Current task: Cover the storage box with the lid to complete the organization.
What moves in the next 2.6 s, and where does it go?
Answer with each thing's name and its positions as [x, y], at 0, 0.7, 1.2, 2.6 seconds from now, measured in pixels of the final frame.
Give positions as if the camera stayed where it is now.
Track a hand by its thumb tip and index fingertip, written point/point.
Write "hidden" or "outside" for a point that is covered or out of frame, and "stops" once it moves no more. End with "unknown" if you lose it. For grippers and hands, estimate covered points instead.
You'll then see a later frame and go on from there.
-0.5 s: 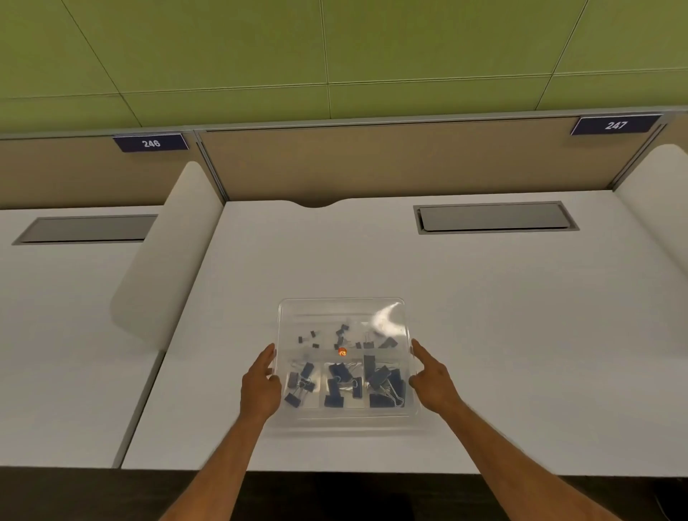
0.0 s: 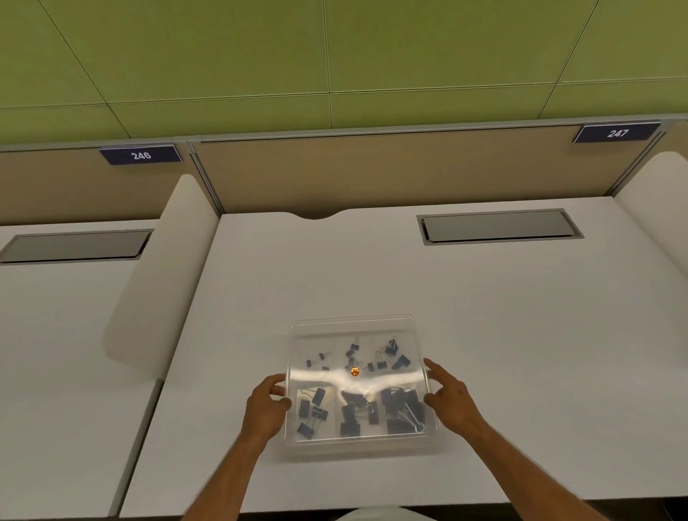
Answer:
left hand: [286, 406]/[286, 381] [291, 341]/[293, 342] [289, 388]/[289, 377] [326, 404]/[300, 363]
right hand: [429, 403]/[426, 364] [419, 329]/[418, 332] [428, 376]/[422, 368] [384, 395]/[403, 356]

